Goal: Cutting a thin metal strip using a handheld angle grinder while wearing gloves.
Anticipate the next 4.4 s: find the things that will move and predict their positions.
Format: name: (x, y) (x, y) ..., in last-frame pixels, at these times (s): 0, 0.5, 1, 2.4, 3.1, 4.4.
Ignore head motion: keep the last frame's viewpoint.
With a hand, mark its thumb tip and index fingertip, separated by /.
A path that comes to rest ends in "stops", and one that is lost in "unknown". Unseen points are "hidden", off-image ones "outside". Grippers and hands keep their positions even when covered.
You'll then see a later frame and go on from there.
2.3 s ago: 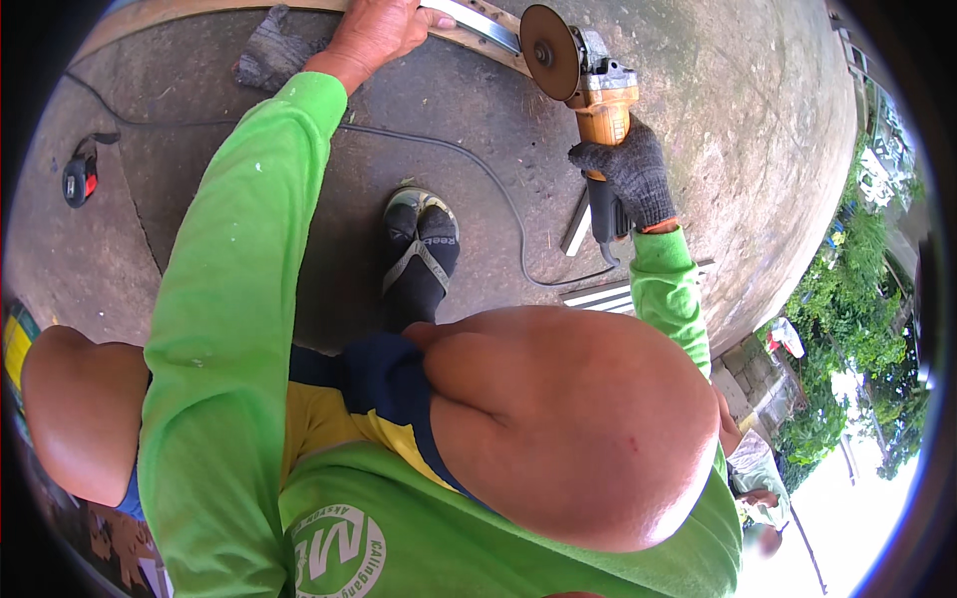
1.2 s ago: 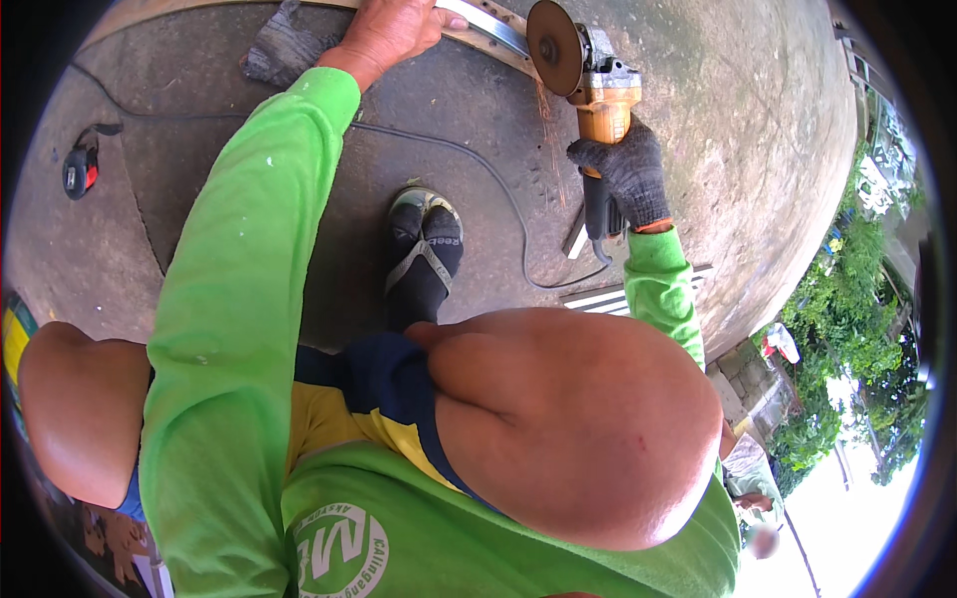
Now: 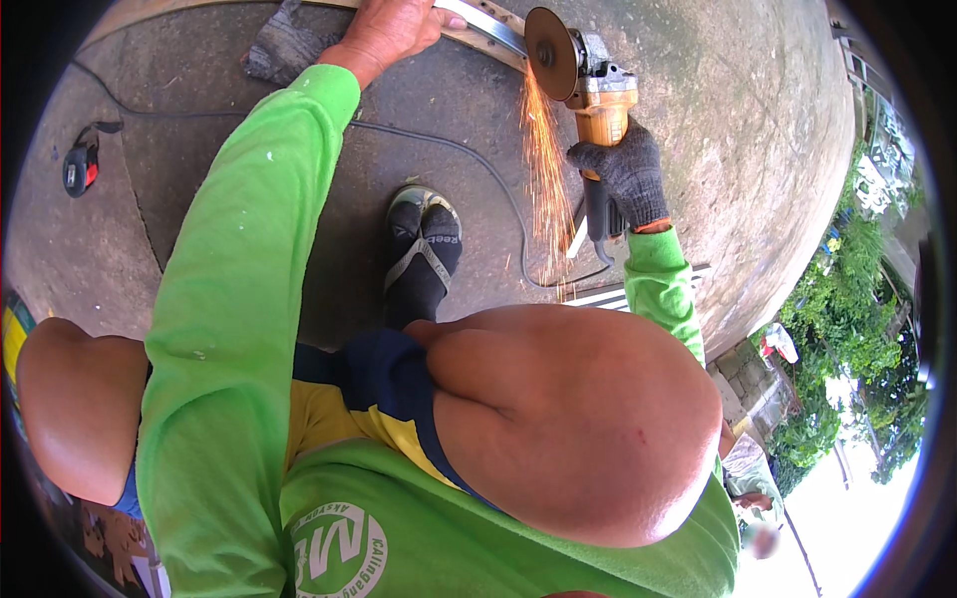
orange and black angle grinder: (601, 118) (610, 124) (603, 116) (659, 180) (646, 175) (620, 163)
long silver metal tube: (374, 0) (374, 1) (374, 3) outside outside (394, 17)
right hand: (570, 152)/(591, 125) (578, 156)/(602, 133) (570, 147)/(592, 121) (626, 191)/(632, 184) (614, 185)/(625, 176) (584, 176)/(604, 173)

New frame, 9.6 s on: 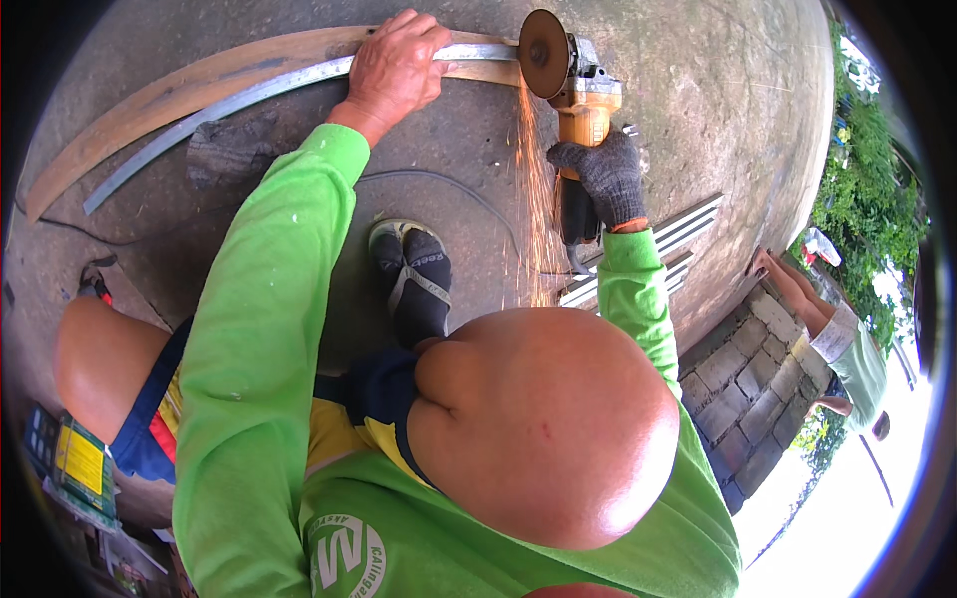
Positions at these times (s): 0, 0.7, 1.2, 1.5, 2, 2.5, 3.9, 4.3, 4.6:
orange and black angle grinder: (583, 124) (581, 118) (608, 126) (631, 164) (652, 180) (661, 176) (688, 334) (690, 435) (633, 260)
long silver metal tube: (289, 79) (290, 79) (297, 75) (294, 72) (281, 98) (288, 98) (288, 98) (288, 98) (279, 97)
left hand: (451, 59)/(447, 43) (446, 58)/(442, 42) (443, 60)/(438, 41) (436, 59)/(430, 39) (419, 96)/(419, 71) (521, 230)/(555, 205) (417, 208)/(404, 209) (413, 142)/(410, 146) (350, 99)/(351, 65)
right hand: (550, 150)/(571, 139) (547, 146)/(571, 138) (568, 148)/(586, 137) (595, 175)/(603, 166) (632, 181)/(618, 160) (661, 166)/(641, 146) (505, 392)/(504, 367) (490, 453)/(484, 433) (589, 262)/(575, 261)

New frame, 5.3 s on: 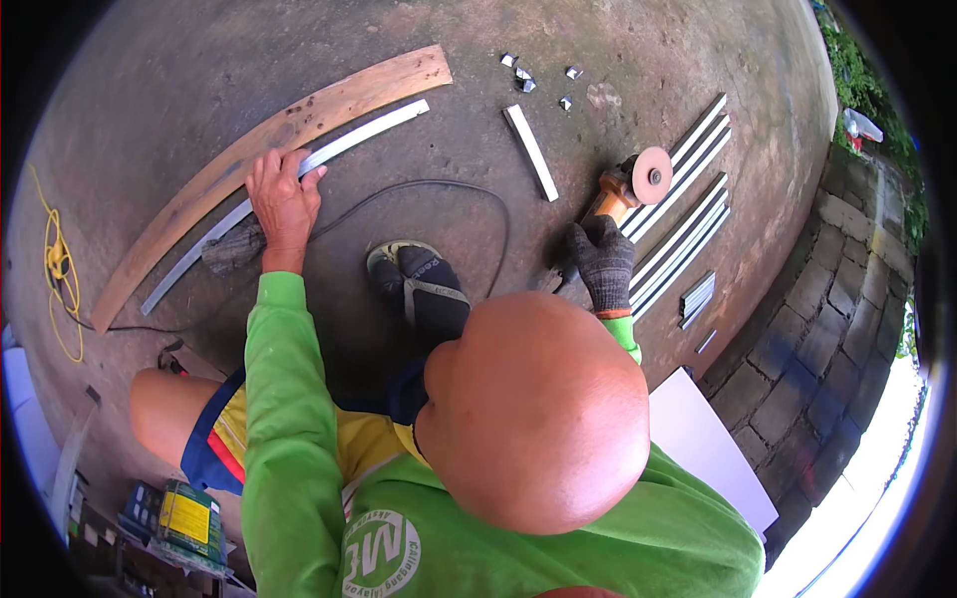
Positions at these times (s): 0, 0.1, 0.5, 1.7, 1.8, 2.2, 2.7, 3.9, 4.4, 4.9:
orange and black angle grinder: (612, 208) (612, 208) (612, 208) (612, 208) (612, 208) (612, 208) (612, 208) (614, 204) (612, 189) (615, 175)
long silver metal tube: (278, 178) (277, 180) (295, 160) (293, 157) (292, 157) (295, 163) (288, 185) (273, 205) stops
short silver metal tube: (532, 152) (532, 152) (534, 148) (559, 154) (556, 151) (528, 162) (496, 183) stops
left hand: (317, 171)/(303, 152) (314, 170)/(300, 156) (340, 150)/(326, 131) (354, 149)/(328, 141) (353, 152)/(324, 147) (354, 148)/(327, 173) (357, 183)/(325, 181) (337, 185)/(325, 169) (485, 215)/(487, 209) (541, 242)/(549, 203)
right hand: (571, 227)/(588, 231) (535, 202)/(558, 189) (532, 174)/(548, 154) (554, 171)/(569, 160) (551, 171)/(560, 164) (532, 185)/(537, 178) (556, 204)/(570, 190) (594, 204)/(604, 206) (632, 187)/(599, 179) (621, 174)/(589, 163)

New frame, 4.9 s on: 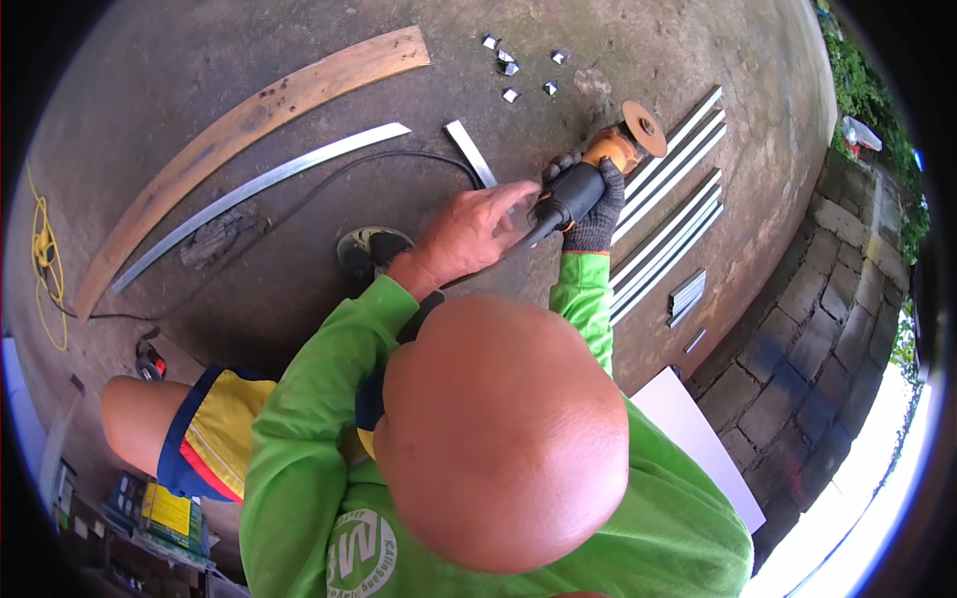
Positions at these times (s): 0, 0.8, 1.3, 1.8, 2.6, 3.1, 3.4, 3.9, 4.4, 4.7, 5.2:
orange and black angle grinder: (601, 161) (571, 68) (558, 61) (557, 71) (559, 132) (537, 123) (534, 122) (531, 125) (544, 132) (549, 134) (535, 131)
long silver metal tube: (251, 185) (251, 185) (251, 185) (251, 185) (242, 177) stops
left hand: (520, 230)/(529, 188) (485, 197)/(480, 145) (502, 191)/(479, 147) (457, 184)/(448, 153) (312, 148)/(299, 132) (313, 145)/(299, 128) (314, 144)/(300, 129) (314, 142)/(300, 125) (317, 139)/(303, 124) (312, 138)/(298, 123) (312, 146)/(298, 132)
right hand: (608, 161)/(575, 149) (557, 70)/(538, 65) (545, 63)/(525, 63) (546, 80)/(536, 70) (557, 173)/(568, 122) (547, 163)/(554, 106) (546, 165)/(554, 112) (540, 170)/(550, 115) (547, 178)/(559, 130) (547, 181)/(553, 132) (540, 180)/(535, 123)

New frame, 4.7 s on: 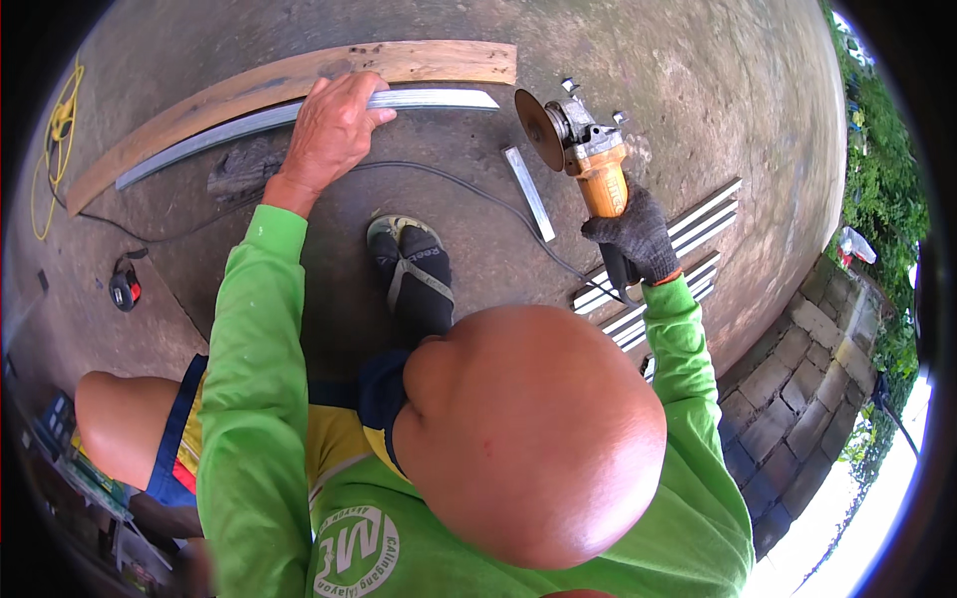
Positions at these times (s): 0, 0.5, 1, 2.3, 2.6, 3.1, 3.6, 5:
orange and black angle grinder: (603, 187) (591, 180) (585, 179) (606, 189) (577, 229) (610, 207) (638, 199) (623, 167)
long silver metal tube: (298, 112) (296, 119) (293, 120) (288, 133) (277, 131) (282, 127) (239, 131) (285, 150)
left hand: (387, 111)/(381, 91) (384, 118)/(377, 100) (384, 120)/(378, 102) (414, 127)/(405, 118) (422, 127)/(405, 114) (254, 118)/(252, 147) (233, 117)/(242, 133) (310, 147)/(282, 149)
right hand: (583, 227)/(598, 185) (578, 224)/(586, 172) (574, 224)/(583, 175) (527, 333)/(528, 302) (394, 423)/(409, 403) (411, 403)/(430, 392) (423, 403)/(425, 382) (443, 399)/(439, 375)

